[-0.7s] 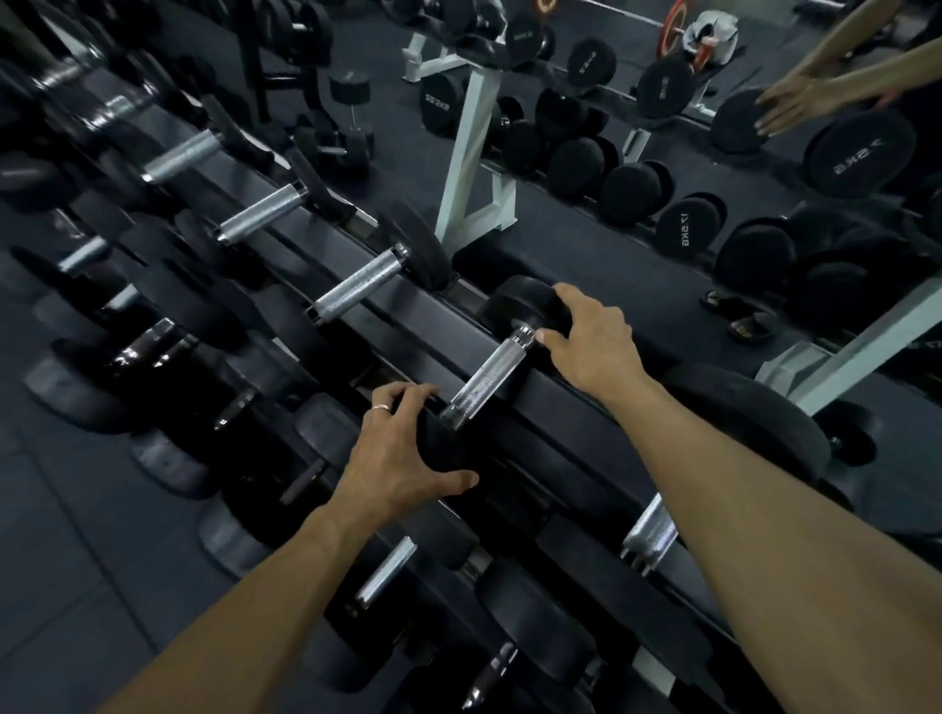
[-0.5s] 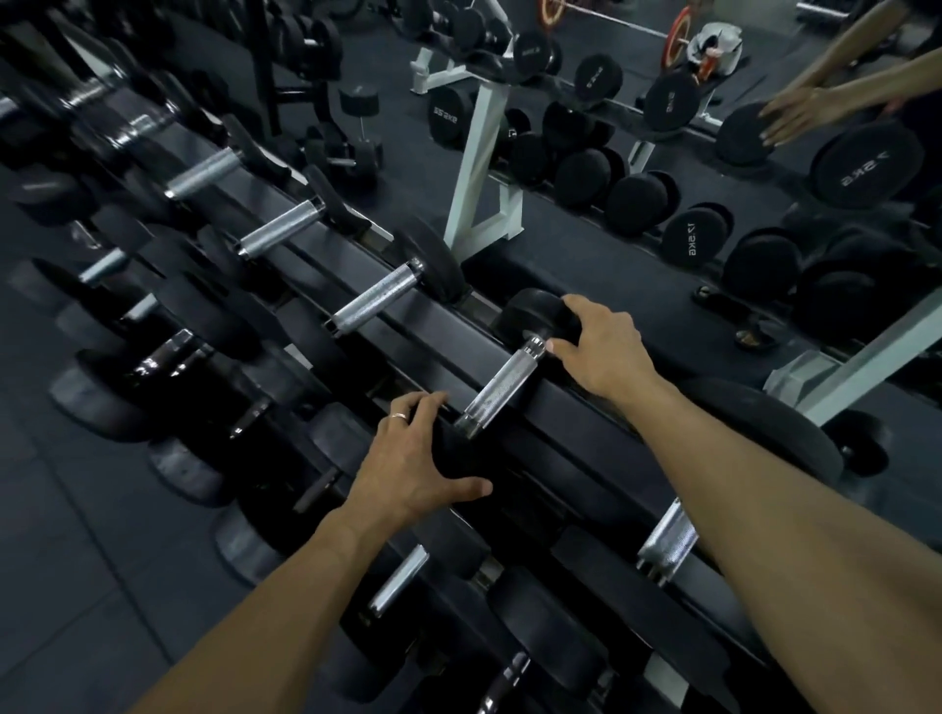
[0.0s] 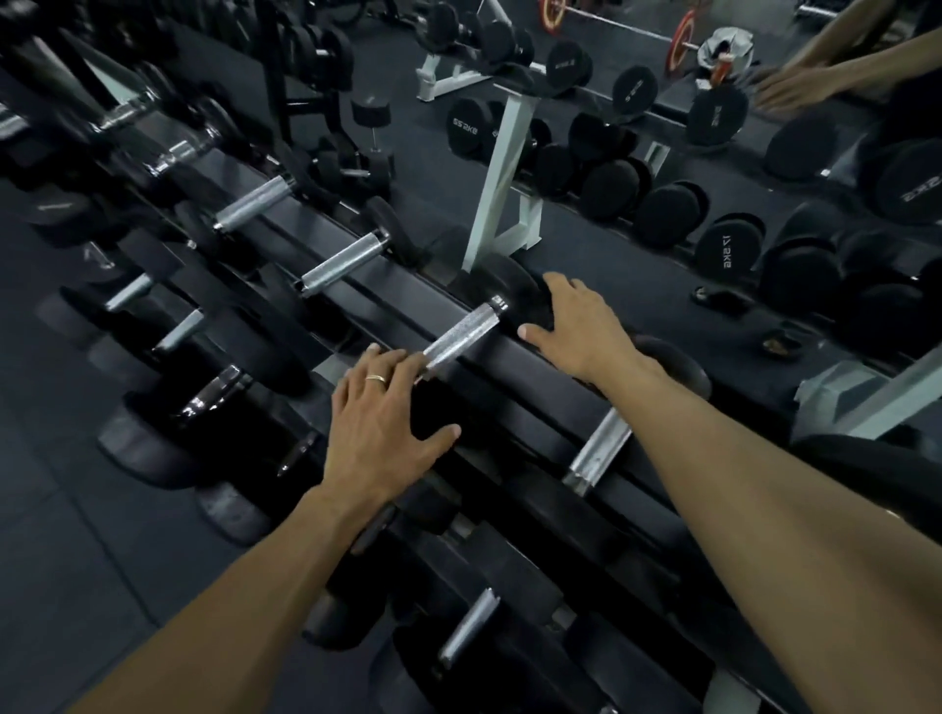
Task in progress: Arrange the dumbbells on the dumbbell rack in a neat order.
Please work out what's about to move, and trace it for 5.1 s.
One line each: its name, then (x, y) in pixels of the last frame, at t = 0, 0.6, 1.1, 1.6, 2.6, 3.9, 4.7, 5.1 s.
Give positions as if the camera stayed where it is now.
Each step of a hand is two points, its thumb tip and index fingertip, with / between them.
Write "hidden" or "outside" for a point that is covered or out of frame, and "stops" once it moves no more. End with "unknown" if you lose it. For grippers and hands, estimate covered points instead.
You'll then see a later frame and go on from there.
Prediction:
black dumbbell with chrome handle: (459, 337) (451, 336) (447, 337) (446, 334) (416, 348) (416, 348) hidden hidden
black dumbbell with chrome handle: (341, 262) (341, 262) (341, 262) (341, 262) (338, 262) (320, 268) stops
left hand: (458, 428)/(423, 353) (421, 424)/(405, 345) (434, 425)/(406, 351) (434, 422)/(404, 343) (311, 319)/(294, 260) (226, 241)/(204, 203) stops
right hand: (520, 329)/(546, 282) (503, 297)/(515, 261) (490, 292)/(498, 269) (490, 293)/(497, 267) (384, 232)/(390, 227) (280, 171)/(306, 147) (283, 165)/(288, 163) (277, 162)/(279, 158)

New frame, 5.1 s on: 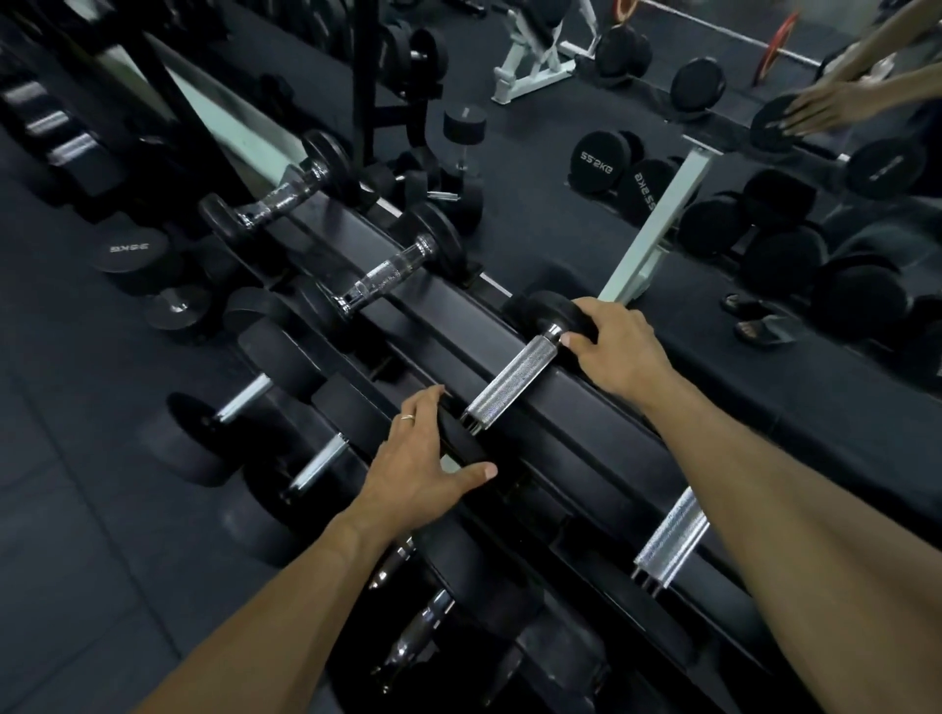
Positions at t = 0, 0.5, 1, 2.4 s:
black dumbbell with chrome handle: (511, 380) (497, 393) (497, 393) hidden
small black dumbbell with contoured chrome handle: (386, 275) (386, 275) (381, 271) (367, 278)
left hand: (495, 465)/(445, 382) (419, 381)/(403, 357) (347, 327)/(335, 264) (243, 244)/(217, 171)
right hand: (564, 335)/(558, 321) (504, 302)/(515, 254) (428, 231)/(438, 212) (310, 163)/(339, 135)

